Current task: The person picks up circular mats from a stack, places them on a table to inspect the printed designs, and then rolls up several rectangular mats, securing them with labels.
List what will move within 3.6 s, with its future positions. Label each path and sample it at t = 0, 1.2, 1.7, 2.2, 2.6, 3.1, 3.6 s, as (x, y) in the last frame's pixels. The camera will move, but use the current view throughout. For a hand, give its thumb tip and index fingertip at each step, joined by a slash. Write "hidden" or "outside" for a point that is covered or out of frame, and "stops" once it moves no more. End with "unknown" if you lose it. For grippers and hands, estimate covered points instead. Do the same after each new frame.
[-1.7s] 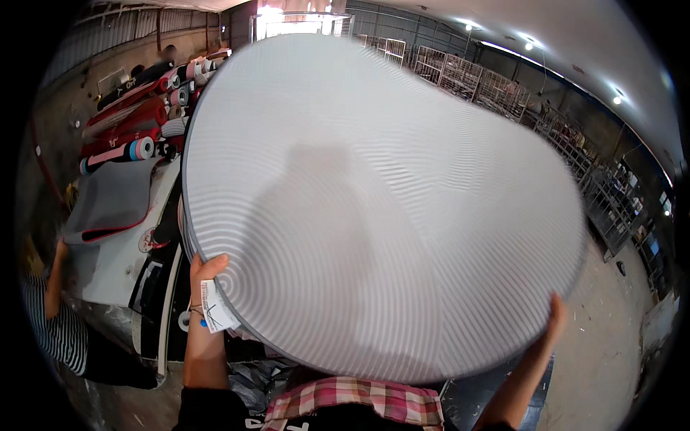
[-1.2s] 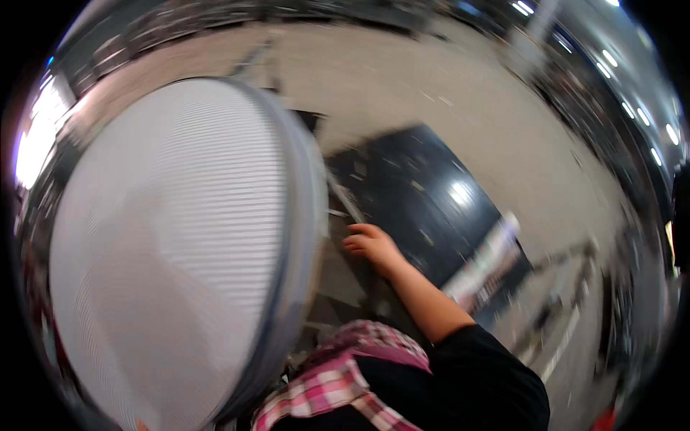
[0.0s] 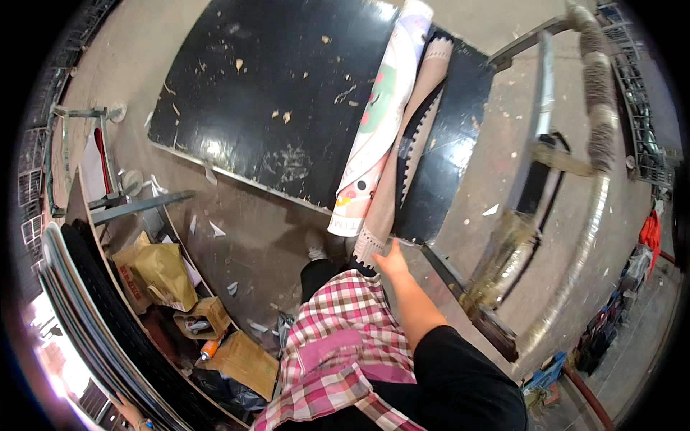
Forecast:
rolled beige mat with navy trim: (404, 156) (331, 240) (300, 277) (126, 396) (128, 425) hidden hidden
rolled pastel cartoon mat: (379, 116) (379, 116) (379, 116) (379, 116) (379, 116) (359, 112) (203, 168)
left hand: (115, 388)/(107, 391) (235, 375)/(223, 357) outside outside outside (225, 417)/(235, 422) (264, 338)/(251, 319)
right hand: (374, 256)/(399, 238) (326, 314)/(309, 314) (258, 378)/(189, 321) (159, 410)/(152, 399) (319, 265)/(323, 261) (356, 210)/(381, 207) (287, 309)/(278, 306)

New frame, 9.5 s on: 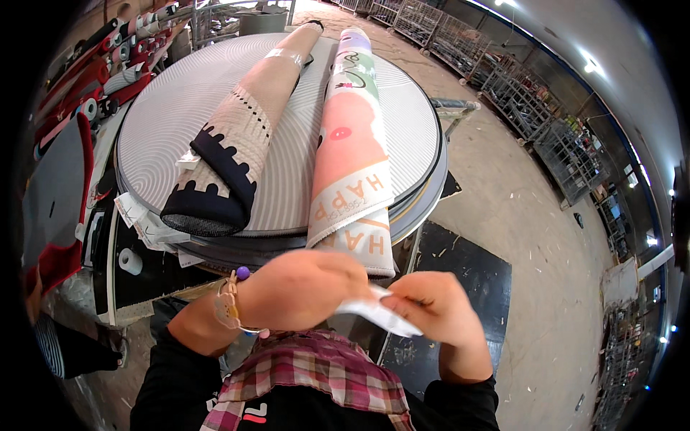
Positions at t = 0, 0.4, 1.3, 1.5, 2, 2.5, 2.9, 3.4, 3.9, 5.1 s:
rolled beige mat with navy trim: (248, 121) (248, 121) (248, 121) (248, 121) (248, 121) (248, 121) (248, 121) (248, 121) (248, 121) (348, 107)
rolled pastel cartoon mat: (351, 138) (355, 132) (363, 135) (360, 131) (317, 125) (190, 232) (488, 184) (486, 335) (478, 379) (478, 379)
white shipping label (470): (377, 312) (384, 261) (360, 241) (360, 241) (336, 261) (238, 419) (355, 370) (410, 333) hidden hidden
left hand: (341, 294)/(357, 290) (342, 251)/(331, 201) (341, 253)/(354, 217) (337, 257)/(346, 216) (320, 275)/(302, 214) (202, 419)/(186, 364) (238, 330)/(272, 313) (383, 324)/(393, 318) (307, 301)/(311, 294) (384, 226)/(396, 214)
right hand: (394, 301)/(396, 292) (375, 242)/(393, 248) (376, 222)/(396, 189) (383, 233)/(395, 201) (386, 292)/(393, 239) (391, 152)/(345, 145) (445, 192)/(420, 179) (507, 344)/(500, 338) (325, 253)/(331, 205) (416, 183)/(422, 187)

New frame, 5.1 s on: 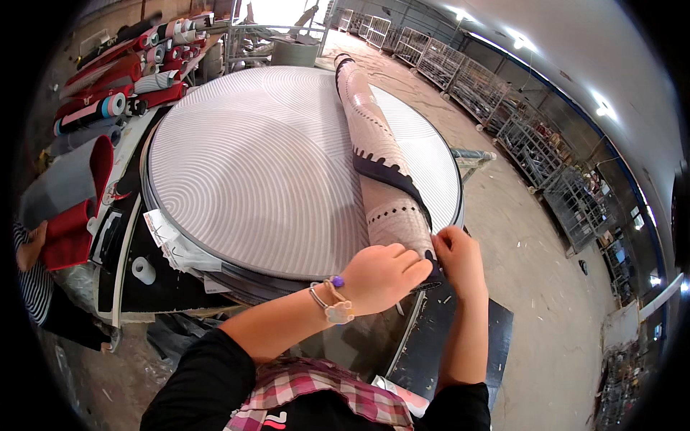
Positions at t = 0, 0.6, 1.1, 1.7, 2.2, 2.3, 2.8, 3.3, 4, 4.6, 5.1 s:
rolled beige mat with navy trim: (379, 162) (366, 164) (348, 177) (369, 191) (369, 191) (369, 191) (369, 191) (369, 191) (363, 173) (354, 176) (358, 182)
white shipping label (770): hidden (455, 286) (426, 301) (410, 293) (419, 300) (424, 300) (425, 298) (407, 332) (403, 285) hidden hidden
left hand: (408, 279)/(420, 270) (381, 297)/(388, 272) (392, 311)/(398, 275) (383, 283)/(373, 290) (399, 310)/(421, 331) (388, 301)/(414, 319) (393, 334)/(399, 322) (352, 320)/(370, 321) (374, 297)/(382, 277) (378, 296)/(388, 279) (375, 301)/(382, 275)
right hand: (437, 240)/(442, 244) (465, 295)/(466, 300) (459, 301)/(430, 288) (433, 307)/(428, 292) (429, 296)/(431, 277) (437, 296)/(437, 279) (439, 296)/(438, 277) (437, 333)/(432, 327) (411, 268)/(412, 281) (391, 251)/(400, 227) (394, 257)/(403, 228)

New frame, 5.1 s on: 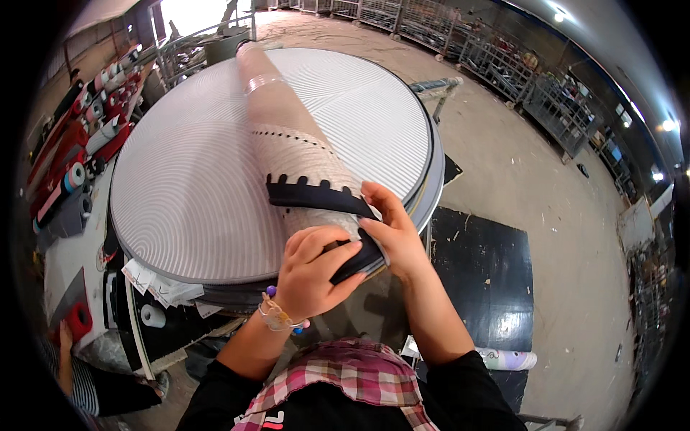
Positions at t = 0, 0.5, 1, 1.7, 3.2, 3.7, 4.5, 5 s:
rolled beige mat with navy trim: (296, 156) (330, 187) (471, 308) (486, 400) hidden hidden hidden hidden
white shipping label (770): hidden (383, 260) (482, 419) hidden hidden hidden hidden hidden
left hand: (358, 279)/(355, 250) (303, 252)/(288, 208) (419, 288)/(432, 281) (434, 357)/(441, 353) outside outside outside outside
right hand: (369, 221)/(370, 187) (381, 237)/(365, 229) (482, 404)/(478, 376) (441, 412)/(448, 412) (415, 327)/(413, 323) (399, 320)/(398, 317) (411, 344)/(410, 341) (417, 337)/(415, 335)

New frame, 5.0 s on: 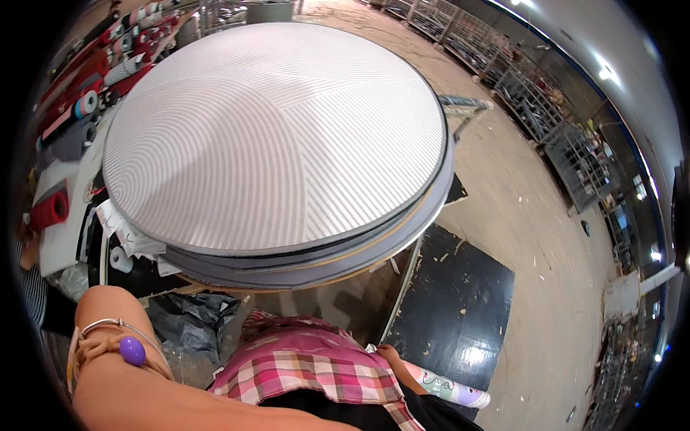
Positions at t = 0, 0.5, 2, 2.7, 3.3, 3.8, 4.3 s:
round grey-white ribbed mat: (278, 129) (278, 129) (286, 90) (277, 106) (281, 95) (231, 97) (162, 120)
white shipping label with pen mark: (109, 217) (109, 217) (109, 217) (109, 217) (109, 217) (141, 205) (132, 192)
right hand: (377, 350)/(375, 346) (375, 337)/(374, 336) (334, 125)/(340, 147) (321, 130)/(323, 143) (342, 133)/(347, 145) (292, 200)/(315, 201) (145, 242)/(155, 214)

